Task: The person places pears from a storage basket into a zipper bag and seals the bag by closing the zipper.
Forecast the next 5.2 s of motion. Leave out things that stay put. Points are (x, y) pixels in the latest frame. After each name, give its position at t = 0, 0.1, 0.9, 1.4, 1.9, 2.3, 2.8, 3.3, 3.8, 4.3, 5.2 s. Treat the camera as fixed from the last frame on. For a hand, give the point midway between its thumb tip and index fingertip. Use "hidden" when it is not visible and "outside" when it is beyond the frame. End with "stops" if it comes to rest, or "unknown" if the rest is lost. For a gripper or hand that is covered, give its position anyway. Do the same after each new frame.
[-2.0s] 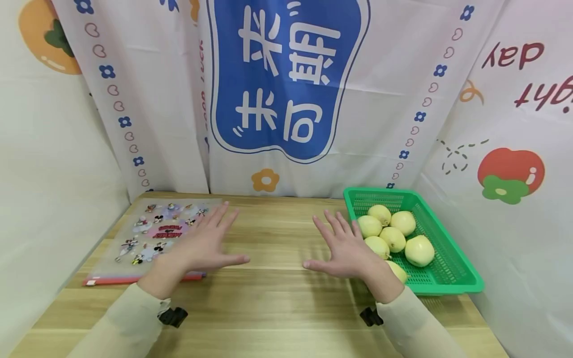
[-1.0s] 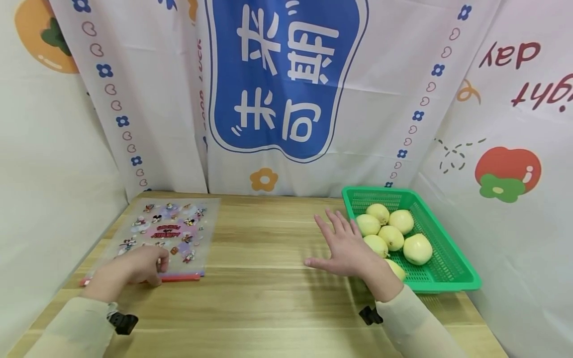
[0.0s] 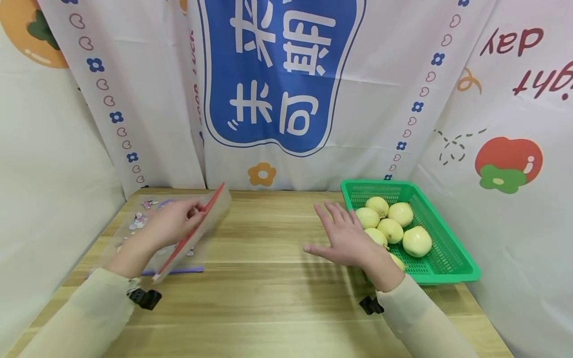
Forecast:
clear cartoon bag with red zipper: (192, 229) (206, 229) (256, 240) (273, 243) (273, 243) (270, 223) (275, 223) (272, 231) stops
left hand: (199, 215) (211, 213) (270, 204) (285, 204) (282, 202) (252, 186) (249, 191) (264, 195) (268, 192) (275, 196) (275, 196)
right hand: (303, 224) (302, 221) (279, 213) (284, 212) (285, 206) (309, 203) (320, 204) (314, 206) (315, 204) (317, 202) (363, 206)

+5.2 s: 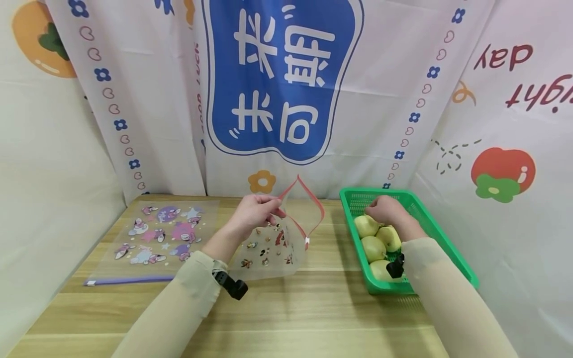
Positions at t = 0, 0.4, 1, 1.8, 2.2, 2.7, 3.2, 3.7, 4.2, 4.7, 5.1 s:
pale yellow pear: (366, 227) (366, 227) (362, 226) (366, 217) (366, 198) (336, 185) (307, 193) (301, 210) (298, 217) (277, 240) (276, 240)
right hand: (362, 213) (355, 227) (355, 235) (359, 212) (361, 193) (329, 182) (300, 191) (293, 210) (287, 218) (297, 215) (328, 198)

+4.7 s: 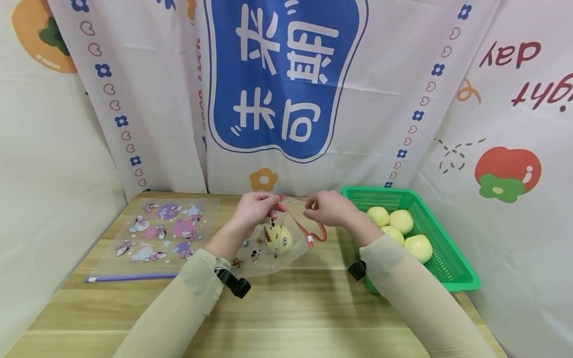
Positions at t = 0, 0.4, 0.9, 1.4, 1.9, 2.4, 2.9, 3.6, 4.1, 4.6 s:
pale yellow pear: (393, 236) (393, 236) (393, 236) (393, 236) (393, 236) (392, 240) (394, 236) (387, 211) (371, 202) (338, 197)
right hand: (299, 213) (330, 197) (361, 202) (378, 223) (379, 233) (379, 237) (382, 233) (377, 210) (361, 199) (330, 193)

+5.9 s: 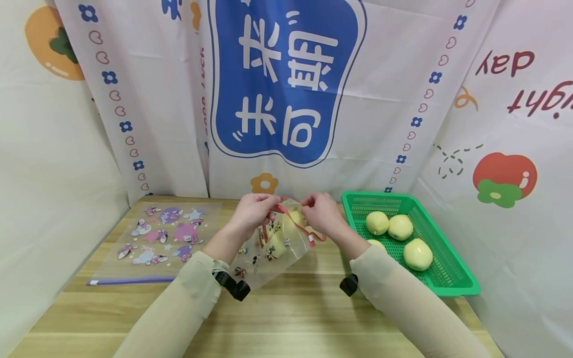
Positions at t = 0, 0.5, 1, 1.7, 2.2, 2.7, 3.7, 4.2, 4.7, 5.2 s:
pale yellow pear: (274, 244) (263, 254) (262, 253) (263, 254) (263, 254) (263, 254) (259, 251) (258, 252) (257, 252) (251, 256)
pale yellow pear: (295, 222) (287, 240) (285, 240) (285, 241) (286, 241) (285, 242) (282, 242) (283, 242) (280, 241) (275, 242)
pale yellow pear: (378, 247) (378, 247) (378, 247) (378, 247) (378, 247) (375, 252) (369, 205) (345, 201) (313, 205) (290, 210)
left hand: (274, 200) (269, 200) (268, 200) (267, 201) (267, 201) (266, 201) (255, 198) (255, 200) (265, 196) (270, 193)
right hand: (294, 209) (302, 201) (335, 196) (357, 225) (360, 243) (360, 249) (359, 200) (335, 197) (304, 202) (285, 207)

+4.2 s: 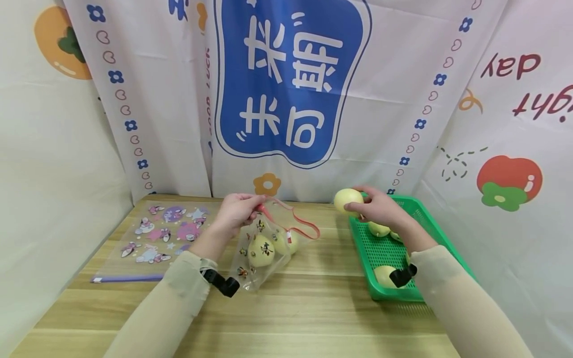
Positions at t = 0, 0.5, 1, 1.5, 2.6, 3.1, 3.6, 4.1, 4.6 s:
clear cartoon bag with red zipper: (266, 244) (268, 239) (266, 237) (265, 227) stops
pale yellow pear: (261, 252) (260, 252) (254, 256) (249, 257) stops
pale yellow pear: (286, 243) (283, 242) (278, 242) (273, 244) stops
pale yellow pear: (348, 202) (316, 206) (294, 210) (256, 228) (247, 230) stops
left hand: (259, 200) (268, 196) (273, 193) (268, 178) (252, 180) stops
right hand: (339, 198) (307, 202) (288, 208) (286, 196) (360, 196) (386, 212) (406, 234) (406, 248) (401, 252)

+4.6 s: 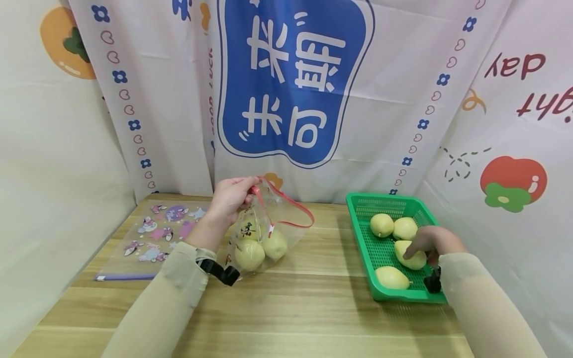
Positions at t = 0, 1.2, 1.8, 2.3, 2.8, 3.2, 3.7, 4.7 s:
large pale yellow pear: (411, 255) (395, 200) (364, 187) (330, 183) (303, 184) (283, 193) (275, 207) (271, 230)
right hand: (403, 253) (387, 200) (356, 187) (323, 184) (296, 187) (277, 197) (268, 208) (279, 203)

